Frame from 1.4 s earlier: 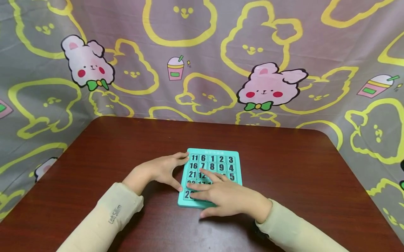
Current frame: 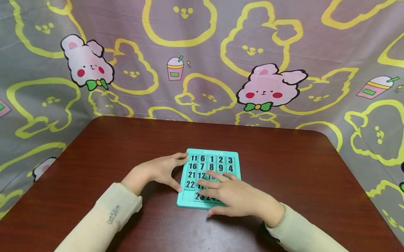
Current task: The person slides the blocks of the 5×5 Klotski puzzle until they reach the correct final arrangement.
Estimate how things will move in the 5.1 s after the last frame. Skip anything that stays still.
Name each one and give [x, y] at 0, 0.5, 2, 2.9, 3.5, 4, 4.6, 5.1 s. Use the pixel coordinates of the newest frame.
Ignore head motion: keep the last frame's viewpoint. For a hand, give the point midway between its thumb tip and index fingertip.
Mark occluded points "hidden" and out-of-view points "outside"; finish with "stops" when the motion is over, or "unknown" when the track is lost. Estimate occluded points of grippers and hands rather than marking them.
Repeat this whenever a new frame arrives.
teal number tile 22: [190, 185] [190, 185] [188, 196] stops
teal number tile 21: [191, 175] [191, 175] [192, 175] [191, 177] [190, 184] stops
right hand: [202, 204] [194, 203] [197, 199] [197, 193] [196, 200] [198, 189] [195, 179] [195, 185]

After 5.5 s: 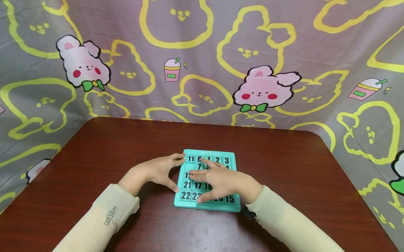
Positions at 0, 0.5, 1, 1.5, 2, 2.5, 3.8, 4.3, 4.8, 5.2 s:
teal number tile 11: [191, 159] [191, 159] [190, 160] [190, 167] stops
teal number tile 6: [199, 160] [199, 160] [199, 160] [199, 160] [199, 160] hidden [191, 159] stops
right hand: [193, 188] [193, 174] [190, 172] [191, 180] [197, 175] unknown

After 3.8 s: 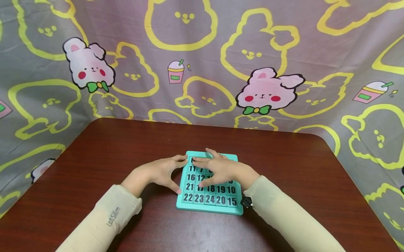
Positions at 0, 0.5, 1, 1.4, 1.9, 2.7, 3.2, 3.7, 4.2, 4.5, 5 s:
teal number tile 1: hidden [211, 161] [212, 161] [208, 161] [203, 161] stops
teal number tile 2: hidden hidden hidden hidden hidden [221, 162] [217, 162] [211, 161] stops
right hand: [195, 173] [212, 171] [213, 172] [209, 173] [206, 172] [224, 172] [219, 173] [213, 173] [224, 172] [230, 173] [228, 174]

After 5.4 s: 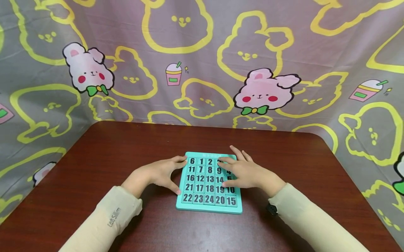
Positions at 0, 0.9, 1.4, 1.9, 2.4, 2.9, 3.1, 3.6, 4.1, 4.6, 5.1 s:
teal number tile 5: [229, 179] [229, 179] [229, 179] [229, 179] [230, 180] [229, 174] stops
teal number tile 10: [230, 190] [230, 190] [230, 190] [230, 190] [230, 190] [230, 190] [230, 190] [230, 190] [230, 189] [230, 182] [230, 180]
right hand: [220, 175] [232, 180] [232, 178] [232, 176] [233, 186] [233, 184] [233, 183] [234, 184] [235, 196] [235, 189] [236, 190]

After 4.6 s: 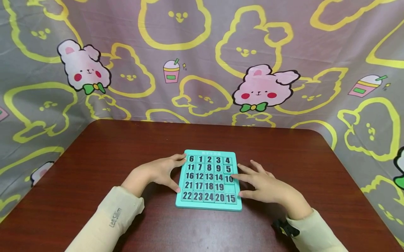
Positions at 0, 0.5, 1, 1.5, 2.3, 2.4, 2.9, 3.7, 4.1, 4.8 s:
teal number tile 15: [231, 198] [231, 198] [231, 198] [231, 197] [229, 187] stops
teal number tile 20: [220, 197] [220, 197] [220, 197] [220, 197] [220, 197] [220, 197] [220, 197] [230, 198] stops
right hand: [234, 186] [235, 188] [236, 207] [236, 203] [234, 196] [232, 197] [223, 207] [231, 207] [217, 205] [222, 207]

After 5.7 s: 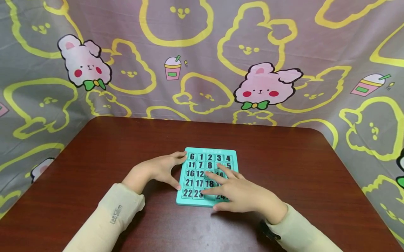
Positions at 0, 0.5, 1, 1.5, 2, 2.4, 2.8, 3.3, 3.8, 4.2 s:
teal number tile 23: [198, 194] [199, 194] [209, 194] stops
teal number tile 22: [187, 193] [187, 193] [187, 193] [187, 193] [188, 193] [192, 193] [199, 194] stops
teal number tile 21: [189, 183] [189, 183] [189, 183] [189, 183] [189, 183] [189, 183] [189, 183] [189, 182] [189, 186] [188, 193]
right hand: [206, 202] [204, 203] [213, 204] [205, 200] [195, 199] [198, 199] [207, 198] [199, 192] [197, 194] [196, 198]

